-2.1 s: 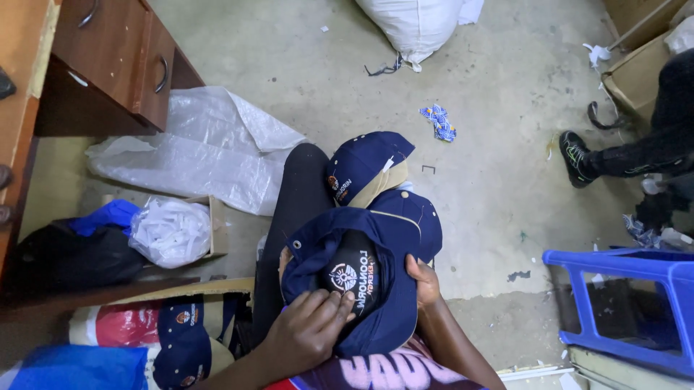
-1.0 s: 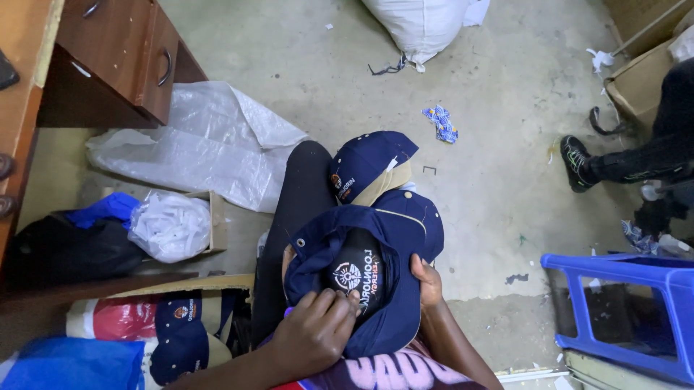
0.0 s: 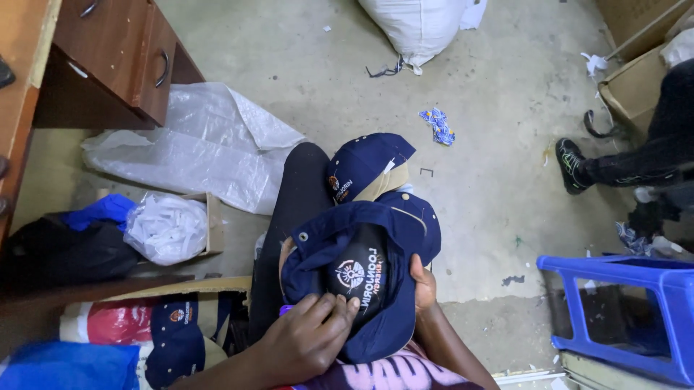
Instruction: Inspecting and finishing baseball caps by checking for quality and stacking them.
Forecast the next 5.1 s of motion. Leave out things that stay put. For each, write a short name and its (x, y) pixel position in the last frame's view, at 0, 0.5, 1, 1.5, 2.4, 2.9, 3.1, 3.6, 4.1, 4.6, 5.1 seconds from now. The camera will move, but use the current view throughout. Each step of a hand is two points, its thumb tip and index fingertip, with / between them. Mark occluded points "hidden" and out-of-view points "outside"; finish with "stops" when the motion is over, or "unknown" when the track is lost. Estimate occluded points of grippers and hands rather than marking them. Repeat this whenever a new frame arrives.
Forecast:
navy baseball cap with tan brim: (349, 280) (351, 277) (350, 280) (349, 278) (343, 241) (349, 240) (350, 238) (350, 238) (338, 250) (340, 263) (346, 259)
purple-handled thread snips: (287, 310) (292, 311) (294, 313) hidden hidden hidden hidden hidden (296, 250) hidden hidden
left hand: (345, 321)/(356, 300) (350, 318)/(360, 296) (352, 322)/(363, 300) (338, 303)/(340, 275) (298, 244)/(286, 211) (300, 247)/(286, 211) (308, 253)/(291, 218) (305, 243)/(280, 210) (308, 262)/(300, 223) (306, 262)/(298, 243) (316, 263)/(300, 239)
right hand: (414, 262)/(397, 245) (422, 270)/(407, 255) (409, 272)/(395, 255) (405, 277)/(393, 261) (376, 291)/(370, 279) (443, 256)/(395, 247) (427, 269)/(390, 256) (399, 287)/(376, 250) (398, 309)/(370, 277) (399, 298)/(360, 275) (397, 279)/(371, 260)

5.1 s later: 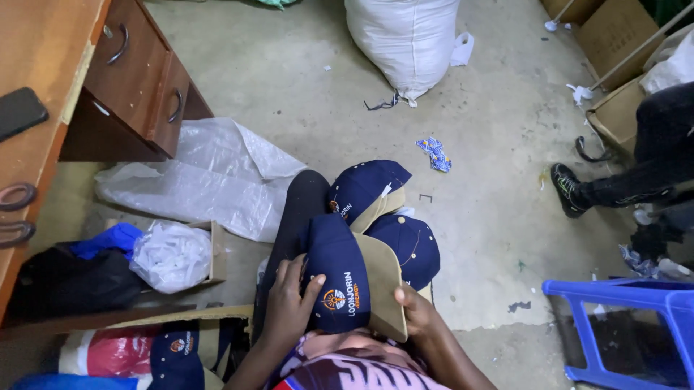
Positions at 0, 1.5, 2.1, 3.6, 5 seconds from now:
left hand: (320, 281)/(305, 258) (330, 308)/(328, 283) stops
right hand: (400, 297)/(374, 279) (384, 316)/(359, 276) (383, 317)/(359, 277) (386, 314)/(368, 278) (388, 313)/(371, 280)

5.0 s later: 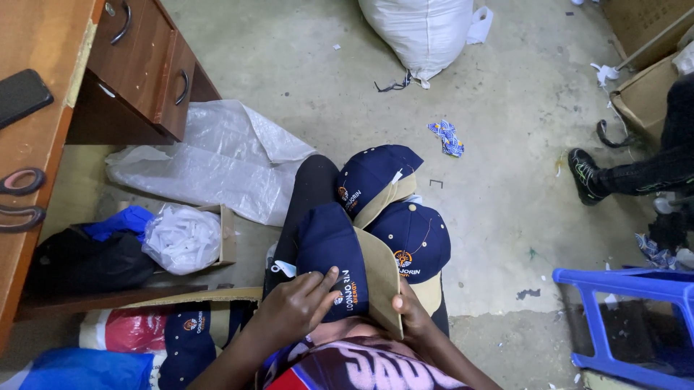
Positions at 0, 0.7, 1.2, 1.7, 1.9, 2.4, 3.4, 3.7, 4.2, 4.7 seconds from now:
navy baseball cap with tan brim: (346, 268) (343, 266) (342, 269) (343, 268) (343, 267) (339, 269) (358, 223) (353, 224) (353, 232) (353, 231)
purple-handled thread snips: (334, 285) (330, 291) (328, 295) (326, 296) (323, 296) (338, 284) (340, 262) (336, 254) (335, 256) (341, 254)
left hand: (333, 295)/(332, 270) (329, 299)/(329, 275) (330, 299)/(328, 276) (330, 298)/(330, 278) (328, 298)/(329, 278) (334, 294)/(334, 275) (348, 270)/(349, 243) (344, 258)/(345, 236) (340, 263)/(345, 244) (345, 261)/(349, 244)
right hand: (393, 303)/(377, 267) (392, 285)/(379, 265) (389, 293)/(372, 263) (389, 293)/(375, 264) (389, 291)/(376, 262) (385, 295)/(365, 263) (411, 248)/(387, 227) (400, 234)/(373, 219) (401, 220)/(367, 213) (401, 220)/(370, 216)

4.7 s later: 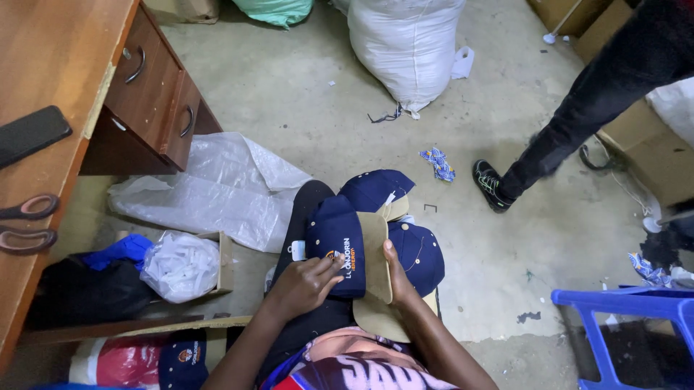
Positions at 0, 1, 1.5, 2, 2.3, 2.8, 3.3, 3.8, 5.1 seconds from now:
right hand: (392, 236)/(363, 234) (388, 235)/(363, 239) (388, 248)/(368, 244) (383, 250)/(365, 244) (383, 252)/(365, 247) (385, 252)/(367, 245) (385, 252)/(367, 246) (385, 252)/(364, 247) (383, 254)/(361, 250)

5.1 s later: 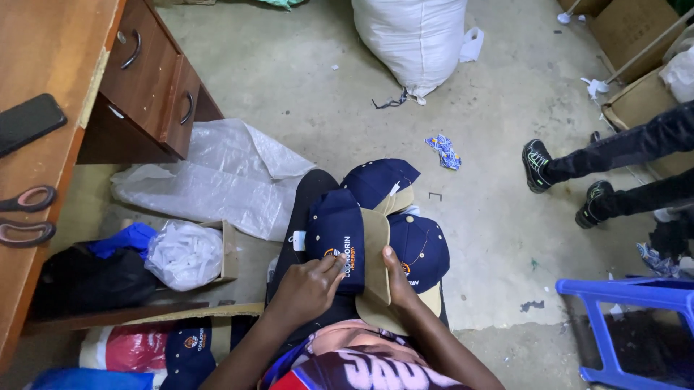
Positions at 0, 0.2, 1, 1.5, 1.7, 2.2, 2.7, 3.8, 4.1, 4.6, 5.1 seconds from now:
purple-handled thread snips: (336, 270) (339, 270) (335, 269) (330, 275) (330, 274) (330, 272) (330, 275) (329, 273) (329, 274) (329, 282) (328, 281)
left hand: (339, 276)/(341, 256) (340, 275)/(343, 256) (341, 273)/(347, 261) (333, 282)/(337, 263) (333, 281)/(339, 266) (340, 280)/(345, 265) (334, 282)/(339, 264) (332, 279)/(339, 262) (334, 282)/(338, 264) (333, 290)/(339, 271) (334, 288)/(339, 270)
right hand: (388, 248)/(365, 242) (388, 249)/(369, 242) (394, 244)/(375, 242) (389, 241)/(368, 238) (380, 235)/(356, 237) (392, 233)/(361, 236) (388, 239)/(355, 232) (389, 240)/(368, 238) (391, 240)/(364, 236) stops

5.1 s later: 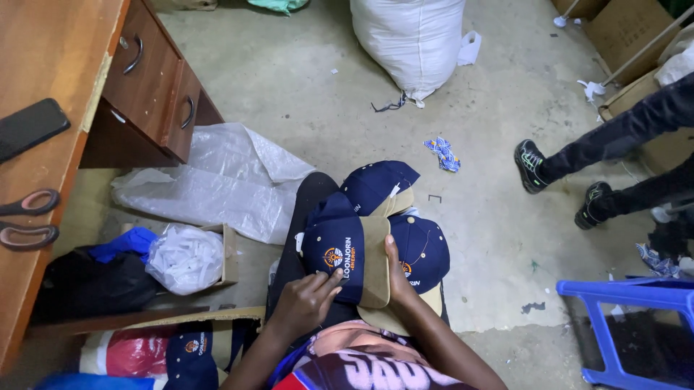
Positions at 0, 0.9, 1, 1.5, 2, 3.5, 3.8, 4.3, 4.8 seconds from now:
navy baseball cap with tan brim: (345, 251) (347, 252) (346, 252) (346, 255) (346, 255) (344, 254) (345, 252) (346, 254) (355, 228)
purple-handled thread snips: (329, 281) (335, 281) (335, 281) (326, 279) (326, 275) (329, 275) (329, 273) (330, 272) (296, 270)
left hand: (334, 288)/(339, 270) (338, 285)/(341, 269) (338, 284)/(341, 268) (331, 285)/(333, 265) (328, 282)/(333, 270) (328, 278)/(334, 262) (328, 279)/(332, 261) (330, 278)/(334, 260) (295, 256)/(306, 249)
right hand: (390, 237)/(363, 235) (392, 236)/(359, 233) (393, 236)/(358, 233) (394, 253)/(377, 248) (391, 255)/(379, 248) (391, 253)/(381, 247) (390, 255)/(379, 248) (390, 255)/(365, 238) (375, 304)/(364, 285)

